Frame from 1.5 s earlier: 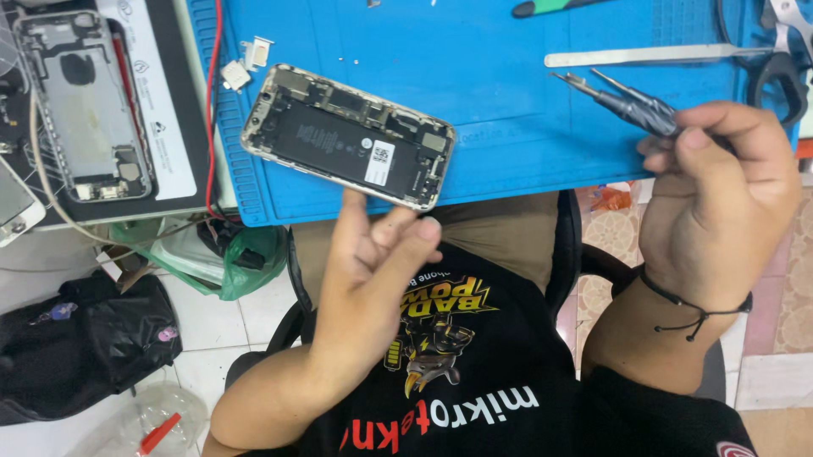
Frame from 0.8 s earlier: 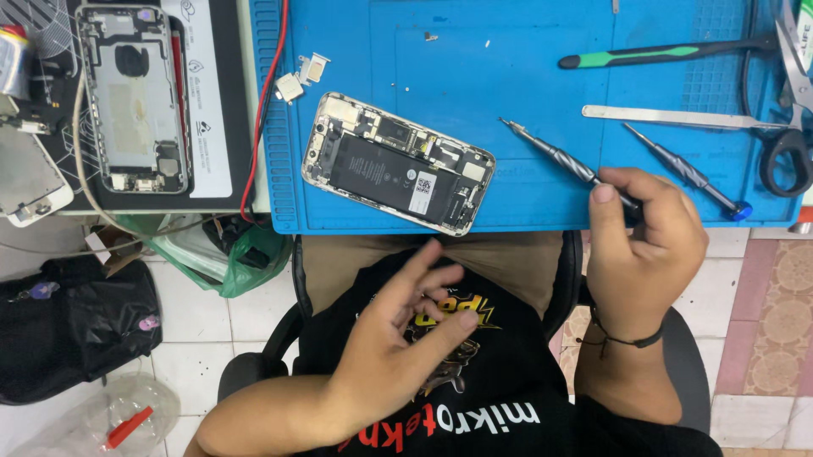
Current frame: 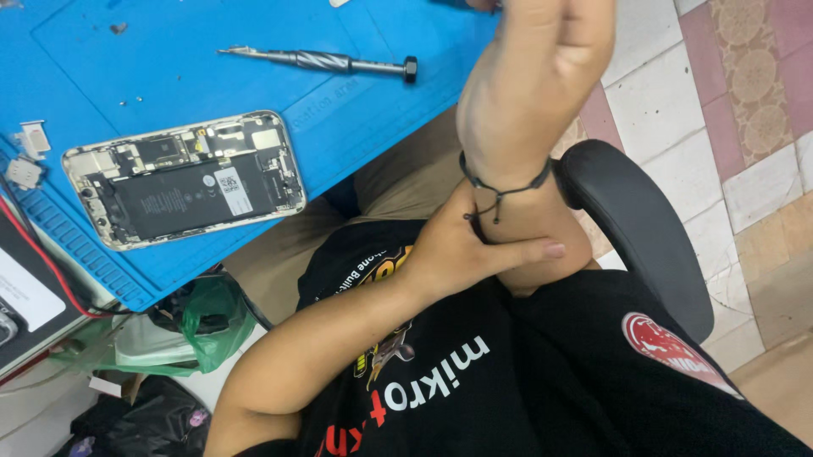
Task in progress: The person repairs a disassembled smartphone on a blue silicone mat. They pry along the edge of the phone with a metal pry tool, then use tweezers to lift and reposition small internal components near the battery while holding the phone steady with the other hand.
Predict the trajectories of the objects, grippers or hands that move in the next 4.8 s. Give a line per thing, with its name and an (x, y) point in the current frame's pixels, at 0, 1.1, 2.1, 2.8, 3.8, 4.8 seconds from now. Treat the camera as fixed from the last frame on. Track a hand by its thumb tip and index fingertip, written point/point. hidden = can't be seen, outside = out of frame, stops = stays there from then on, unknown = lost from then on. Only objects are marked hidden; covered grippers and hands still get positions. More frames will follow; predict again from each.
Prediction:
opened smartphone with black battery: (184, 180) (184, 180) (184, 180) (184, 180) (165, 183) outside
gray screwdriver with black cap: (320, 61) (349, 77) (374, 197) (331, 111) (356, 93) (603, 26)
left hand: (547, 262)/(528, 185) (244, 135)/(94, 94) (300, 248)/(209, 243) (233, 248)/(19, 229) (154, 214)/(31, 195) (275, 81)/outside
right hand: outside (387, 92)/(385, 70) (414, 217)/(401, 177) (381, 127)/(371, 111) (394, 110)/(387, 105) (644, 69)/(624, 10)

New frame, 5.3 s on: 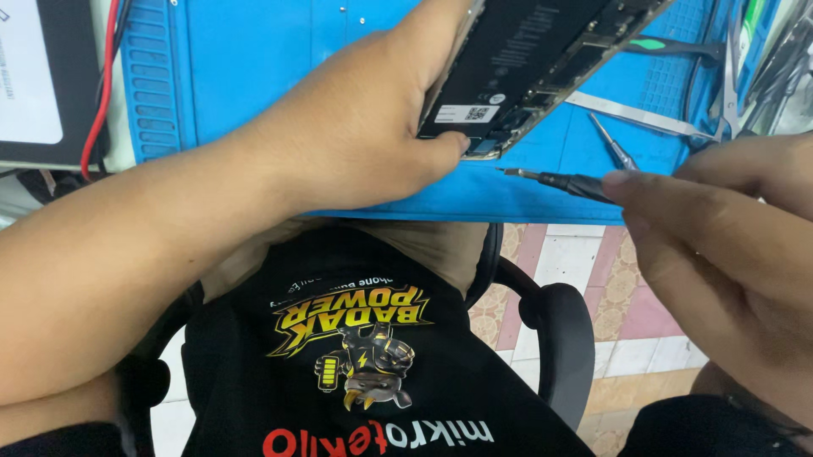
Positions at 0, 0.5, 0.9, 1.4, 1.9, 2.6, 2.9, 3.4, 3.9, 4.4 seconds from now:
opened smartphone with black battery: (533, 63) (569, 49) (567, 53) (576, 50) (590, 50) (600, 72) (583, 69) (532, 77) (509, 78) (508, 81)
gray screwdriver with black cap: (610, 192) (599, 160) (618, 159) (651, 145) (700, 217) (668, 252) (661, 246) (680, 215) (660, 204) (655, 197)
left hand: (461, 139)/outside (454, 141)/outside (460, 130)/outside (451, 127)/outside (448, 130)/(533, 19) (437, 159)/(517, 51) (412, 161)/(462, 75) (422, 192)/(415, 179) (426, 199)/(422, 154) (426, 201)/(420, 152)
right hand: (637, 235)/(622, 191) (600, 180)/(609, 154) (639, 185)/(658, 150) (681, 158)/(684, 134) (701, 215)/(734, 191) (694, 250)/(718, 250) (690, 226)/(709, 241) (695, 206)/(715, 221) (682, 217)/(715, 223) (674, 204)/(710, 224)

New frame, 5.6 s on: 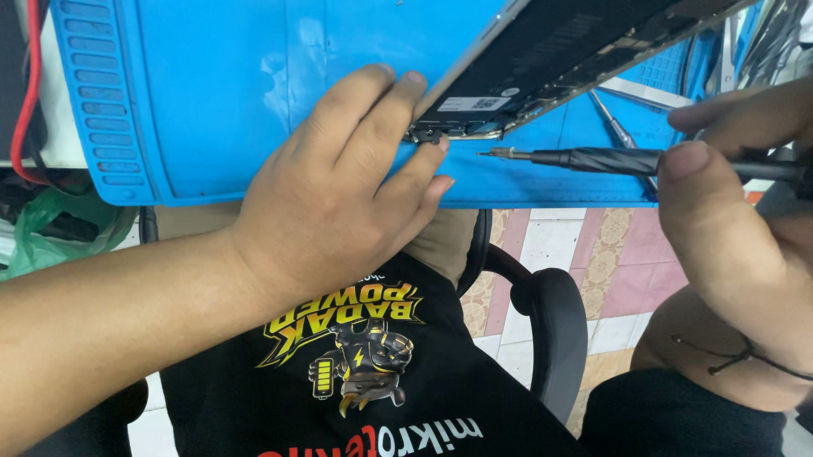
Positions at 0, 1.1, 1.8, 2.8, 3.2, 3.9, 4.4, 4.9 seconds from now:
opened smartphone with black battery: (559, 53) (572, 49) stops
gray screwdriver with black cap: (629, 163) (581, 161) (583, 158) (575, 159) (577, 160) (593, 161) (585, 159) (574, 156)
right hand: (661, 171)/(680, 186) (632, 194)/(769, 91) (630, 195)/(770, 91) (628, 192)/(769, 89) (634, 189)/(772, 79) (619, 177)/(674, 153) (619, 177)/(685, 132) (631, 194)/(767, 86)

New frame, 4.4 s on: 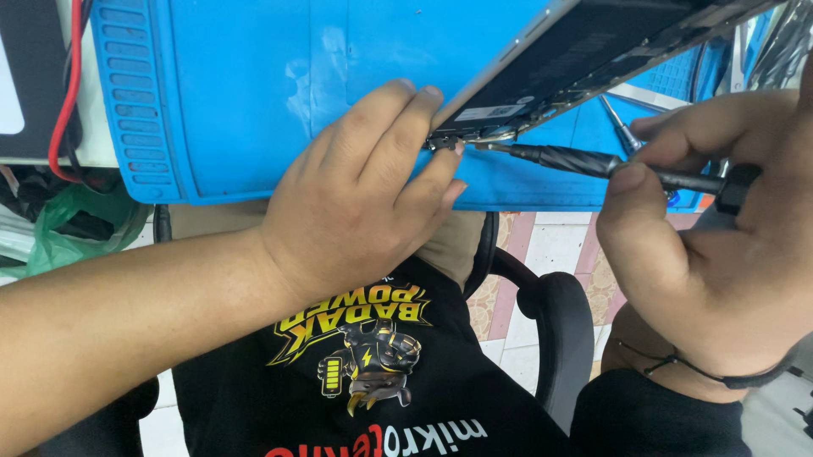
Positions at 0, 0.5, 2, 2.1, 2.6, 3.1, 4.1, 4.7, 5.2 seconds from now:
opened smartphone with black battery: (587, 53) (590, 53) (606, 53) (605, 54) (610, 45) (591, 26) (378, 146) (390, 149) (390, 149)
gray screwdriver with black cap: (597, 165) (586, 162) (589, 165) (588, 165) (585, 169) (652, 193) (588, 174) (564, 187) (551, 206)
left hand: (453, 190)/(451, 146) (454, 188)/(451, 145) (454, 182)/(449, 145) (453, 181)/(449, 144) (446, 195)/(432, 163) (500, 117)/(487, 45) (380, 248)/(355, 197) (371, 278)/(359, 249) (441, 188)/(386, 74)
right hand: (631, 184)/(699, 140) (643, 201)/(781, 96) (633, 203)/(779, 104) (634, 203)/(781, 102) (623, 186)/(777, 79) (679, 213)/outside (631, 186)/(665, 137) (610, 197)/(641, 149) (585, 207)/(609, 154)

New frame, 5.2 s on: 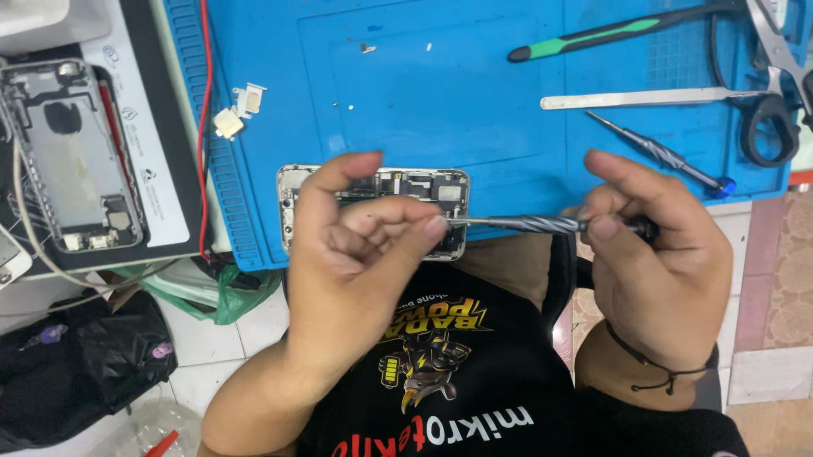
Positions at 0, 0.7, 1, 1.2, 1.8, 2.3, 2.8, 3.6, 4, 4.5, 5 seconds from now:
opened smartphone with black battery: (373, 211) (373, 211) (373, 211) (373, 211) (373, 211) (373, 211) (373, 211) (373, 211) (373, 211) (363, 206) (353, 207)
gray screwdriver with black cap: (549, 225) (493, 133) stops
long silver tweezers: (654, 96) (654, 96) (608, 101) (627, 80) (670, 207) (614, 278) (574, 281) (629, 186) (618, 150) (558, 166) (546, 155)
left hand: (428, 228)/(371, 155) (374, 268)/(318, 231) (398, 283)/(360, 256) (404, 285)/(362, 265) (390, 300)/(335, 273) (417, 320)/(369, 281) (425, 339)/(364, 290) (408, 162)/(390, 115) (396, 138)/(374, 86) (370, 265)/(312, 175) (366, 263)/(309, 170)
right hand: (596, 218)/(611, 163) (594, 118)/(580, 90) (641, 111)/(625, 81) (637, 116)/(624, 93) (665, 224)/(673, 219) (605, 283)/(617, 251) (561, 295)/(567, 261) (609, 191)/(620, 184) (584, 160)/(606, 155) (491, 163)/(529, 151) (489, 148)/(527, 146)

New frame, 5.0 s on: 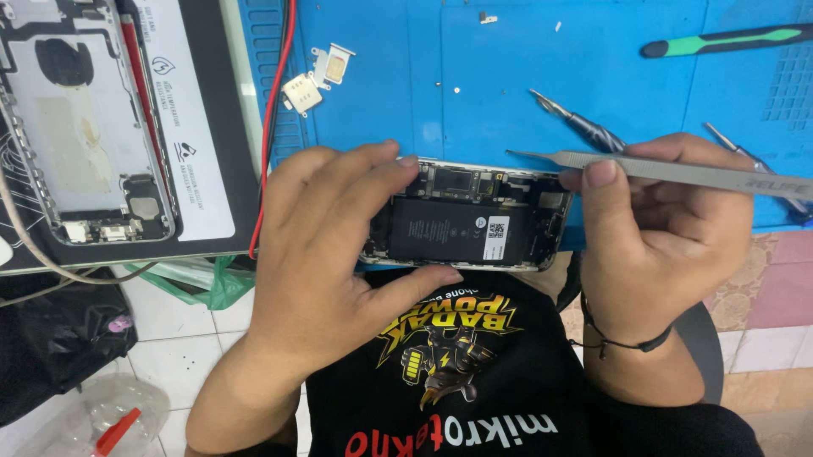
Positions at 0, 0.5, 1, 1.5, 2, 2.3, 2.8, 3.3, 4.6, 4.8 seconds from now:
long silver tweezers: (673, 173) (675, 174) (676, 161) (746, 160) (739, 145) (739, 151) (749, 162) (745, 168) stops
left hand: (450, 274)/(406, 168) (450, 268)/(405, 165) (444, 278)/(409, 171) (446, 289)/(423, 170) (448, 293)/(425, 170) (448, 296)/(428, 170) (446, 291)/(427, 174) (446, 287)/(422, 180) (450, 281)/(420, 182) (449, 281)/(420, 184)
right hand: (602, 156)/(648, 159) (605, 161)/(651, 163) (610, 157)/(658, 152) (691, 185)/(732, 160) (702, 168)/(733, 140) (697, 167)/(725, 149) (699, 181)/(721, 158) (694, 189)/(717, 164) (681, 194)/(707, 167) (682, 190)/(711, 163)

